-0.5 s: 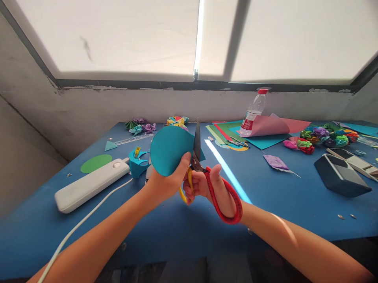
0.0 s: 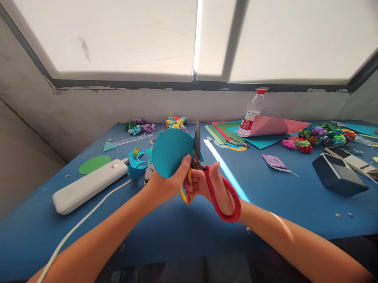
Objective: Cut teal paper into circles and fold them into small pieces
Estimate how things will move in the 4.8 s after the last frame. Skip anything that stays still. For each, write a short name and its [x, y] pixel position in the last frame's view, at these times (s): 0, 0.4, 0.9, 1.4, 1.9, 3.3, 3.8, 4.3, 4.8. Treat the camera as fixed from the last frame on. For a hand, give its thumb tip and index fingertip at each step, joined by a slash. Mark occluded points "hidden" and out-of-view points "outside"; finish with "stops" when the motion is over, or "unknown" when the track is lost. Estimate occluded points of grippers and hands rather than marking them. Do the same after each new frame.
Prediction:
teal paper circle: [172, 152] [171, 150] [169, 148] [170, 149] [170, 148] [164, 146] [169, 148] [168, 151] [169, 152]
left hand: [191, 156]/[187, 170] [191, 155]/[185, 168] [194, 156]/[188, 171] [194, 157]/[188, 169] [192, 156]/[180, 171] [181, 148]/[176, 167] [186, 152]/[180, 168] [188, 154]/[183, 171] [191, 155]/[185, 174]
right hand: [219, 160]/[189, 190] [220, 161]/[190, 188] [219, 163]/[193, 189] [220, 162]/[194, 187] [215, 160]/[191, 185] [214, 173]/[174, 190] [212, 171]/[178, 192] [213, 170]/[183, 193] [212, 171]/[186, 193]

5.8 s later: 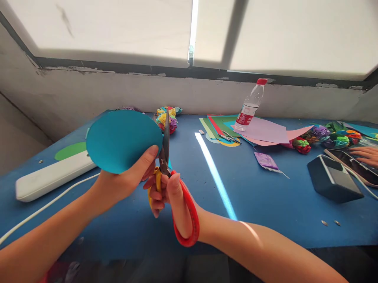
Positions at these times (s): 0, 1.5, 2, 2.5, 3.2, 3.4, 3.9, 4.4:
red and yellow scissors: [168, 175] [166, 173] [180, 157] [201, 153] [212, 157] stops
teal paper circle: [124, 141] [121, 135] [168, 161] [189, 173] [187, 165] [212, 133] [226, 142] [226, 141]
folded teal paper offcut: [169, 164] [168, 150] [167, 169] stops
left hand: [159, 149]/[146, 172] [154, 145]/[137, 163] unknown
right hand: [173, 174]/[145, 192] [161, 171]/[156, 192] [166, 157]/[167, 176] [200, 154]/[204, 157] [189, 160]/[183, 163] [221, 141]/[213, 140] [232, 145]/[231, 141] [230, 145]/[227, 145]

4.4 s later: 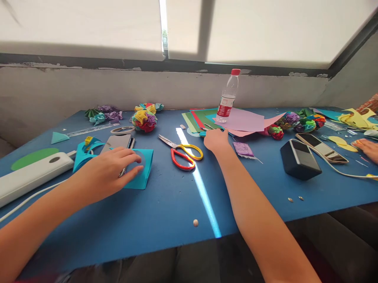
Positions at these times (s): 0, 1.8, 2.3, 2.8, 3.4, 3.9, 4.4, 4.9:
crumpled teal paper scrap: [86, 154] [125, 146] [134, 147] [127, 141] [140, 164] [130, 169] [126, 158] [124, 162]
left hand: [141, 168]/[142, 162] [126, 155]/[119, 165] [136, 166]/[123, 177] [133, 163]/[128, 173] [125, 156]/[126, 157] [119, 151]/[117, 156] unknown
right hand: [209, 138]/[208, 138] [133, 158]/[129, 160] [142, 151]/[140, 152] [142, 156]/[125, 149] [135, 157]/[138, 159] [131, 165]/[137, 172] [142, 153]/[135, 157] [134, 159]/[131, 147]

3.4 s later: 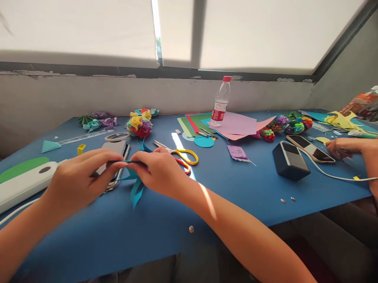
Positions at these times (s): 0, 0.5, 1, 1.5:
crumpled teal paper scrap: [135, 171] [125, 177] [120, 166] [119, 170]
left hand: [120, 164]/[120, 165] [113, 159]/[111, 164] unknown
right hand: [129, 165]/[133, 167] [126, 173]/[132, 180] [137, 161]/[130, 165] [129, 167]/[126, 155]

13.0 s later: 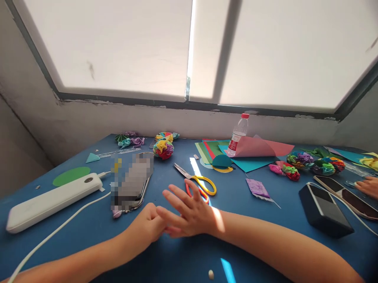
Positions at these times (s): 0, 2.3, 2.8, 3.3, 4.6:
teal paper circle: [221, 161] [178, 205] [177, 206] [177, 207] [180, 200]
teal paper circle: hidden [218, 158] [224, 164] [232, 163] [214, 168]
left hand: [178, 214]/[152, 237] [169, 217]/[171, 219] [168, 219]/[170, 221] [169, 220]/[172, 221] [169, 223]/[182, 204]
right hand: [163, 232]/[158, 210] [210, 173]/[206, 163] [221, 169]/[217, 166] [230, 167]/[226, 172] [186, 207]/[185, 204]

